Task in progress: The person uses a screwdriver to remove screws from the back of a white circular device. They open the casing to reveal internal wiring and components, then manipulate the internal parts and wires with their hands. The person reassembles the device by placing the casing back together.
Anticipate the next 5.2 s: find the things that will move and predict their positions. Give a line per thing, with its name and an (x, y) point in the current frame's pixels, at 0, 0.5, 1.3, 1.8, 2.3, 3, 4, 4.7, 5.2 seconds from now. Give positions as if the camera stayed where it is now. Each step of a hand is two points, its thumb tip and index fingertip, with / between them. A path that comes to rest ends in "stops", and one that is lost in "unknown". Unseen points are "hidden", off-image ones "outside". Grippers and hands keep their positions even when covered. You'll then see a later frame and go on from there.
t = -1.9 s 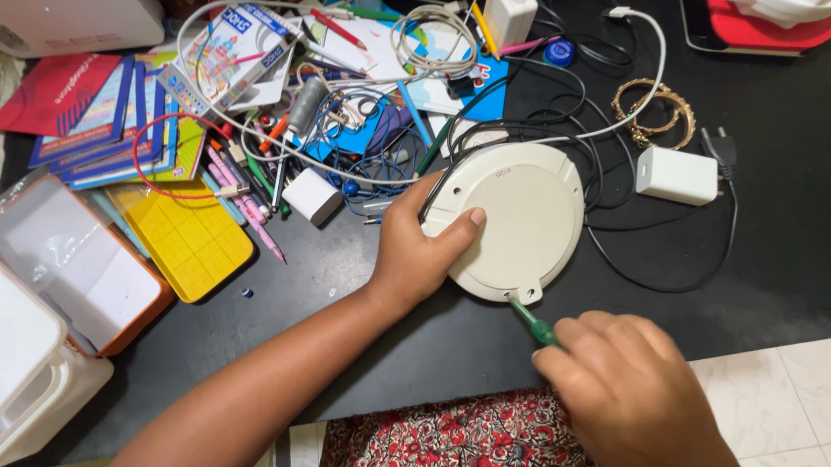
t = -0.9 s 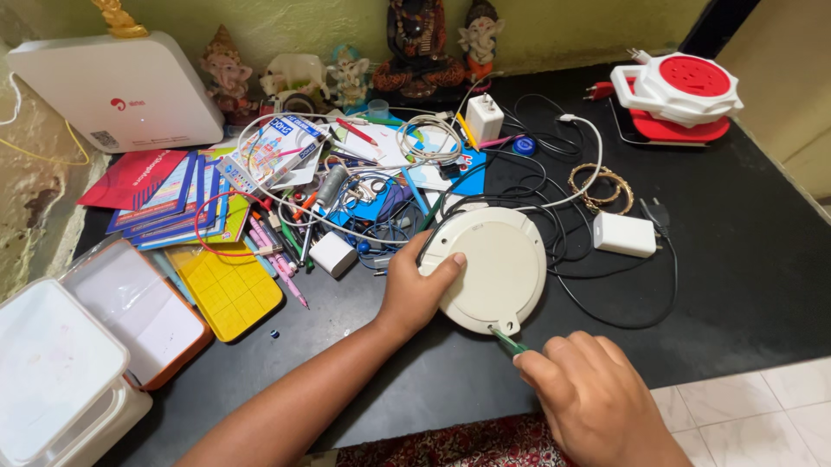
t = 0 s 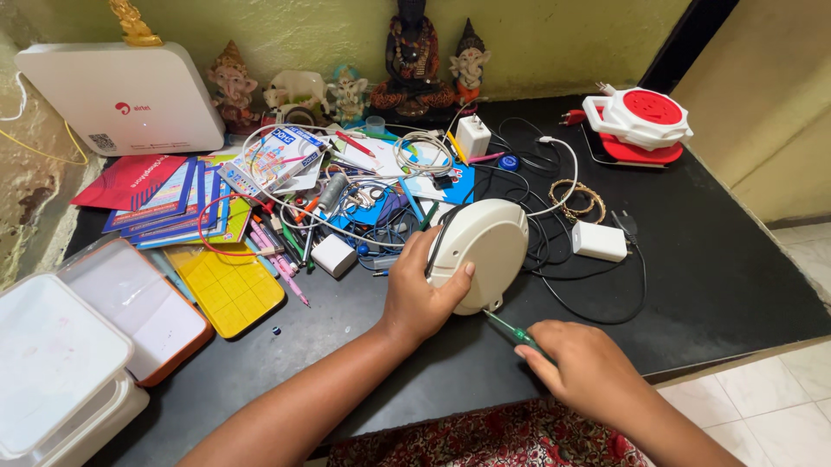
green-handled screwdriver: (522, 337) (517, 332) (514, 326) (521, 333) (511, 331) (503, 327) (511, 322) (519, 329) (521, 329)
right hand: (520, 351)/(535, 347) (521, 343)/(530, 349) (523, 332)/(539, 351) (511, 345)/(532, 336) (509, 345)/(528, 339) (514, 354)/(510, 327) (519, 321)/(512, 313) (513, 342)/(510, 315) (535, 325)/(520, 309)

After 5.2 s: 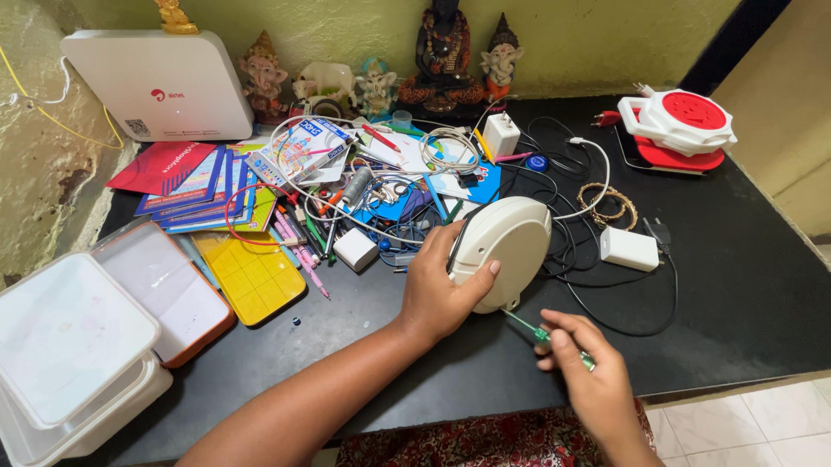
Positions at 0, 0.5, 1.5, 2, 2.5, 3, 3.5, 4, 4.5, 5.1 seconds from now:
left hand: (492, 266)/(467, 224) (492, 268)/(465, 226) (494, 271)/(466, 226) (486, 260)/(464, 223) (482, 256)/(459, 222) stops
right hand: (556, 332)/(540, 315) (531, 350)/(549, 348) (544, 340)/(548, 330) (546, 344)/(548, 312) (542, 345)/(549, 309) (546, 339)/(558, 308) (535, 352)/(554, 329) (551, 351)/(556, 332) (553, 337)/(573, 316) (543, 347)/(560, 316)

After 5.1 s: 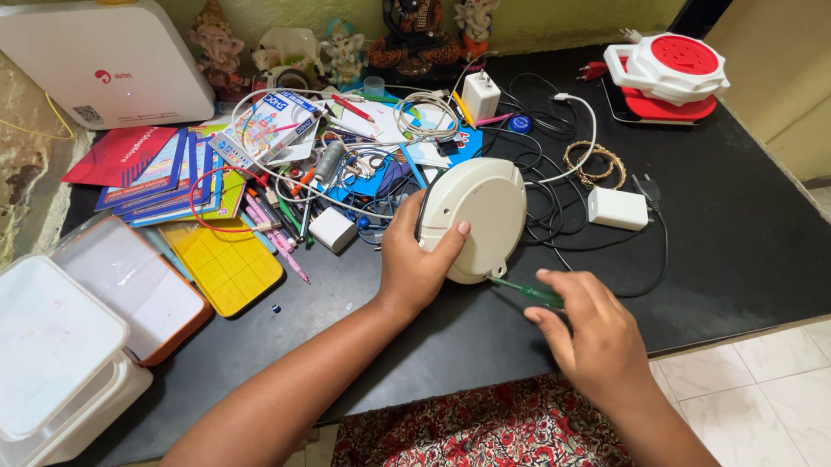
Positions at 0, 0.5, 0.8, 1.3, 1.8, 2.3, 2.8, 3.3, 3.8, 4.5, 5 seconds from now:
green-handled screwdriver: (535, 293) (534, 291) (536, 293) (533, 294) (557, 299) (536, 272) (555, 280) stops
white round back cover: (480, 221) (481, 222) (478, 221) (477, 222) (471, 228) (440, 223) (447, 209) (454, 188) (445, 195) (467, 255) (463, 287)
white ring-shaped front casing: hidden hidden hidden hidden hidden hidden (418, 182) (424, 177) (435, 170) (428, 185) (409, 192)
orange and black cord reel: hidden hidden hidden hidden hidden hidden hidden hidden (437, 185) (434, 216) (426, 214)
left hand: (464, 224)/(439, 191) (463, 224)/(440, 191) (462, 225)/(439, 192) (463, 223)/(438, 191) (433, 208)/(432, 201) (369, 178)/(388, 202) (410, 190)/(420, 163) (390, 168)/(427, 167) (401, 177)/(433, 170) (390, 170)/(403, 188) (355, 167)/(375, 181)
right hand: (534, 313)/(551, 281) (551, 294)/(554, 261) (539, 308)/(557, 258) (542, 316)/(546, 279) (574, 314)/(578, 291) (516, 284)/(524, 229) (448, 223)/(444, 153) (451, 209)/(456, 158) (458, 211)/(466, 168) (546, 299)/(542, 273) (533, 361)/(517, 330)

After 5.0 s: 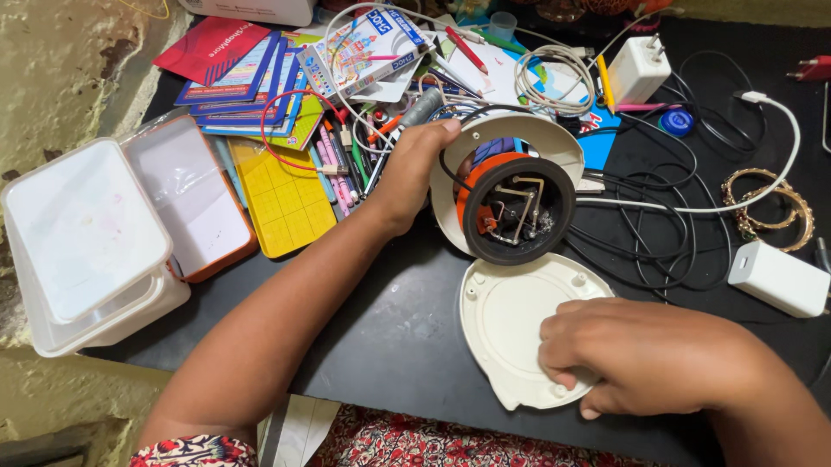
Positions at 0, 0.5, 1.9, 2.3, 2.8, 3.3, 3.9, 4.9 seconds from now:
white round back cover: (536, 330) (515, 336) stops
white ring-shaped front casing: (504, 175) (504, 183) (504, 190) (492, 201) (489, 206) (484, 206) (494, 205) (502, 205)
orange and black cord reel: (515, 208) (516, 214) (528, 223) (546, 232) (627, 368) (625, 379) (607, 372) (583, 349)
left hand: (449, 129)/(468, 151) (451, 133)/(467, 168) (446, 117)/(503, 151) (432, 104)/(490, 160) (440, 109)/(489, 162) (437, 110)/(487, 162) (439, 118)/(487, 154) (444, 122)/(487, 154)
right hand: (587, 425)/(581, 384) (578, 264)/(595, 269) (579, 233)/(593, 255) (615, 246)/(611, 257) (711, 334)/(727, 343) (711, 353)/(730, 357) (693, 347)/(692, 351) (662, 337)/(688, 342)

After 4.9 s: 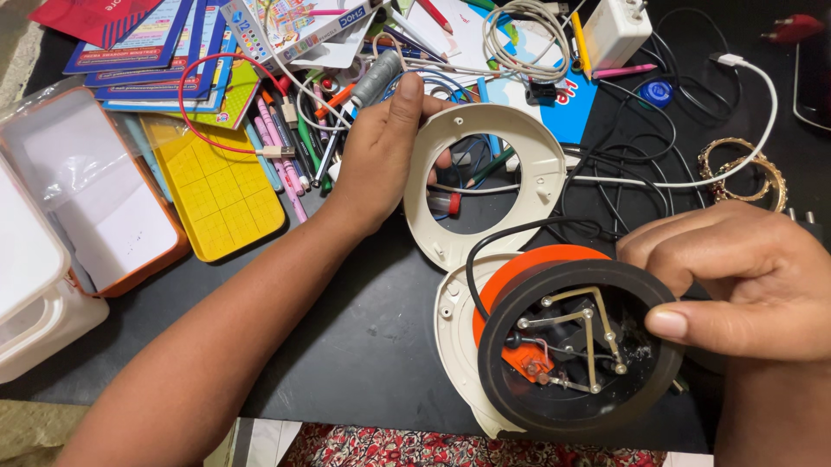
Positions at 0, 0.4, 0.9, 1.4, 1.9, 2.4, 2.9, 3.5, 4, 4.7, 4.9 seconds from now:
white ring-shaped front casing: (484, 184) (484, 183) (484, 184) (490, 185) (444, 209) stops
orange and black cord reel: (576, 342) (576, 346) (571, 350) (551, 358) (543, 287) (545, 161) (518, 162) (536, 175) (522, 159) (420, 250) (357, 309)
left hand: (408, 80)/(459, 118) (408, 82)/(457, 119) (409, 81)/(455, 120) (413, 83)/(460, 121) (398, 72)/(426, 70) (440, 111)/(537, 111) (444, 114)/(520, 110) (467, 120)/(549, 138) (440, 100)/(528, 111) (418, 281)/(391, 194) (393, 350)/(341, 262)
right hand: (666, 328)/(691, 331) (673, 335)/(689, 334) (665, 338)/(685, 341) (637, 352)/(666, 344) (645, 291)/(640, 301) (603, 209)/(591, 205) (532, 238)/(547, 196) (528, 246)/(532, 219) (584, 261)/(565, 239) (587, 243)/(584, 240) (573, 215)/(584, 208)

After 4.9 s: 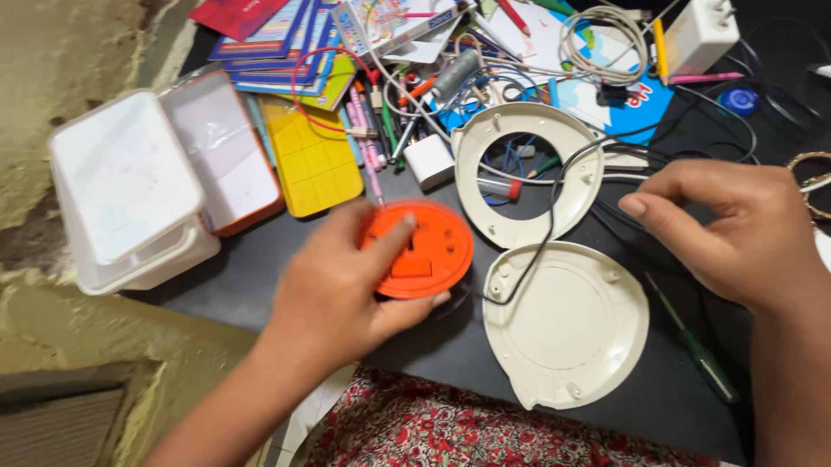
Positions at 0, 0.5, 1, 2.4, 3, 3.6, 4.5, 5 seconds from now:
orange and black cord reel: (418, 256) (374, 248) (359, 180) (585, 169) (593, 180) (585, 174) (607, 179) (625, 293)
left hand: (444, 297)/(410, 213) (395, 277)/(355, 208) (354, 172)/(374, 167) (514, 108)/(579, 144) (520, 120)/(590, 176) (512, 118)/(577, 171) (527, 130)/(581, 178) (589, 181)/(663, 220)
right hand: (634, 203)/(646, 198) (642, 190)/(646, 171) (647, 189)/(667, 155) (729, 174)/(722, 152) (642, 219)/(624, 196) (609, 238)/(592, 220) (693, 225)/(724, 210) (769, 214)/(769, 222)

